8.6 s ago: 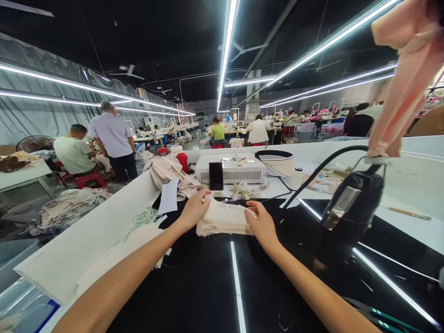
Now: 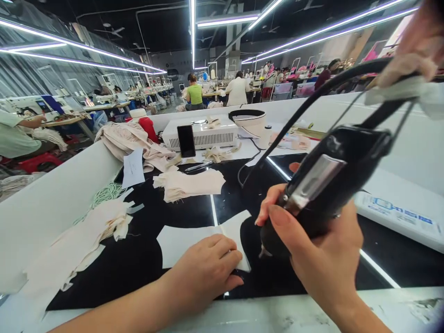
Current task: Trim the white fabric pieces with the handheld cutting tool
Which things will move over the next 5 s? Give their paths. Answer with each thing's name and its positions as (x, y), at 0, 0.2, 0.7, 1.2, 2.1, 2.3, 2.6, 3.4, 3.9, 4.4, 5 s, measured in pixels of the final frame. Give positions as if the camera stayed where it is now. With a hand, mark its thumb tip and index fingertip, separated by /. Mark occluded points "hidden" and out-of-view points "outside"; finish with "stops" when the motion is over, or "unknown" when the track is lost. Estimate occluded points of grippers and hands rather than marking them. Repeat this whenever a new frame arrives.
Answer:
black handheld cutting tool: (325, 190) (349, 207) (322, 211) (322, 212) (315, 208) (315, 207) (312, 207) (311, 207) (319, 203) stops
left hand: (243, 283)/(236, 264) (247, 270)/(237, 272) (251, 279)/(245, 270) (246, 265)/(239, 274) (244, 255)/(238, 261) (239, 252)/(244, 261) (238, 257)/(243, 265) (235, 261)/(244, 260) (235, 263)/(244, 259) (233, 265)/(243, 262) (235, 267)/(243, 262)
right hand: (262, 199)/(286, 196) (291, 221)/(301, 187) (277, 228)/(290, 192) (282, 228)/(296, 192) (273, 226)/(290, 192) (272, 225)/(288, 194) (274, 225)/(288, 195) (274, 226)/(288, 196) (275, 225)/(289, 193) (274, 220)/(288, 190) (270, 216)/(286, 194)

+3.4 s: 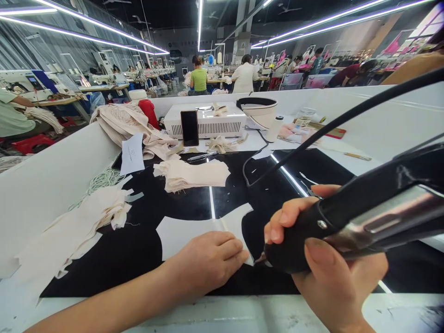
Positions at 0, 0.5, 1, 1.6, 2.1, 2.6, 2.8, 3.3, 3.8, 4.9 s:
black handheld cutting tool: (364, 211) (373, 206) (372, 205) (367, 205) (363, 206) (391, 190) (368, 181) (333, 175) (338, 173) (354, 183)
white fabric piece: (204, 234) (204, 234) (202, 235) (202, 235) (203, 236) (204, 253) (204, 251) (202, 253) stops
left hand: (238, 255)/(246, 254) (239, 258)/(247, 254) (236, 260)/(246, 256) (237, 261)/(245, 256) (235, 256)/(248, 254) (218, 263)/(231, 282) (218, 256)/(244, 271) (257, 242)/(258, 238) (252, 242)/(254, 236) (255, 240)/(255, 235)
right hand: (304, 229)/(315, 193) (306, 228)/(317, 191) (302, 221)/(313, 187) (296, 216)/(310, 190) (292, 216)/(304, 190) (315, 198)/(324, 183) (316, 183)/(324, 182) (287, 178)/(305, 176) (295, 177)/(305, 174) (306, 184)/(312, 186)

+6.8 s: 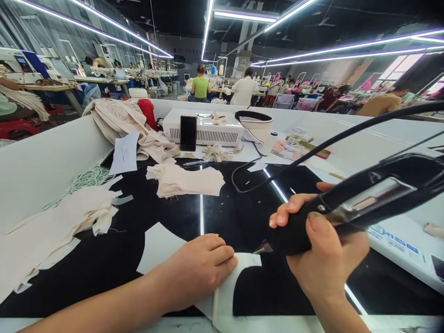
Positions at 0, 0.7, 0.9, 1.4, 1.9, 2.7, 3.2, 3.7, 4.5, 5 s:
black handheld cutting tool: (357, 203) (363, 219) (359, 215) (372, 218) (391, 243) (374, 256) (382, 227) (373, 223) (371, 240) (346, 223)
white fabric piece: (193, 273) (193, 272) (192, 272) (192, 272) (196, 270) (199, 259) (201, 262) (200, 261) (208, 266) (204, 262)
left hand: (227, 260)/(234, 261) (227, 261)/(234, 263) (228, 261)/(234, 261) (227, 262)/(235, 262) (203, 270)/(223, 275) outside/(248, 268) outside/(251, 278) outside/(252, 282) outside/(245, 284) outside/(244, 285)
right hand: (303, 205)/(318, 188) (307, 224)/(313, 199) (301, 217)/(312, 198) (305, 218)/(318, 200) (319, 240)/(335, 216) (291, 252)/(325, 227) (310, 227)/(321, 204) (304, 223)/(316, 203) (303, 248)/(318, 217) (287, 229)/(299, 206)

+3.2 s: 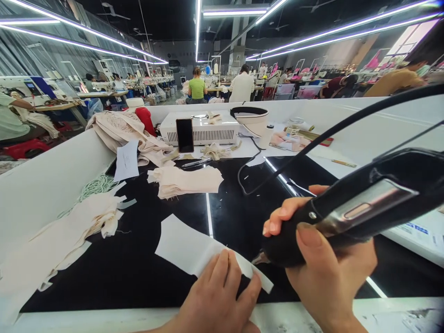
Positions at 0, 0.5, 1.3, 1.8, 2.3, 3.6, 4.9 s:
black handheld cutting tool: (357, 205) (348, 203) (344, 217) (323, 205) (308, 201) (399, 237) (388, 244)
white fabric piece: (205, 257) (204, 257) (210, 260) (208, 257) (209, 257) (208, 271) (216, 277)
left hand: outside/(254, 270) outside/(255, 273) outside/(247, 275) outside/(247, 277) (254, 300)/(247, 276) (260, 290)/(260, 293) (257, 296)/(266, 291)
right hand: (290, 212)/(306, 190) (285, 209)/(301, 190) (282, 231)/(302, 202) (269, 215)/(284, 194) (260, 207)/(273, 190) (335, 246)/(341, 212) (356, 245)/(362, 207)

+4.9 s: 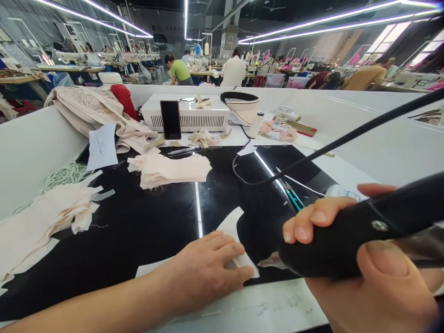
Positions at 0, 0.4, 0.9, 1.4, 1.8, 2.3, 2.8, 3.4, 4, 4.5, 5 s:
black handheld cutting tool: (388, 227) (396, 225) (397, 219) (404, 215) (395, 220) (392, 227) (385, 235) (394, 208) (378, 198) (372, 197) (378, 197)
white fabric piece: (205, 264) (209, 268) (207, 272) (213, 281) (201, 277) (202, 277) (201, 280) (219, 274) (228, 268) (225, 269) (223, 265)
left hand: (245, 278)/(253, 273) (252, 284)/(261, 279) (249, 290)/(260, 283) (257, 304)/(257, 278) (242, 254)/(241, 252) (241, 252)/(241, 249) (242, 282)/(251, 263) (250, 296)/(250, 258) (239, 273)/(240, 247) (233, 265)/(236, 247) (237, 281)/(245, 252)
right hand: (360, 229)/(358, 190) (349, 231)/(349, 193) (334, 224)/(342, 188) (325, 229)/(334, 194) (318, 233)/(330, 196) (322, 231)/(333, 198) (335, 236)/(339, 202) (325, 225)/(326, 190) (316, 221)/(311, 199) (297, 213)/(311, 197) (326, 217)/(311, 197)

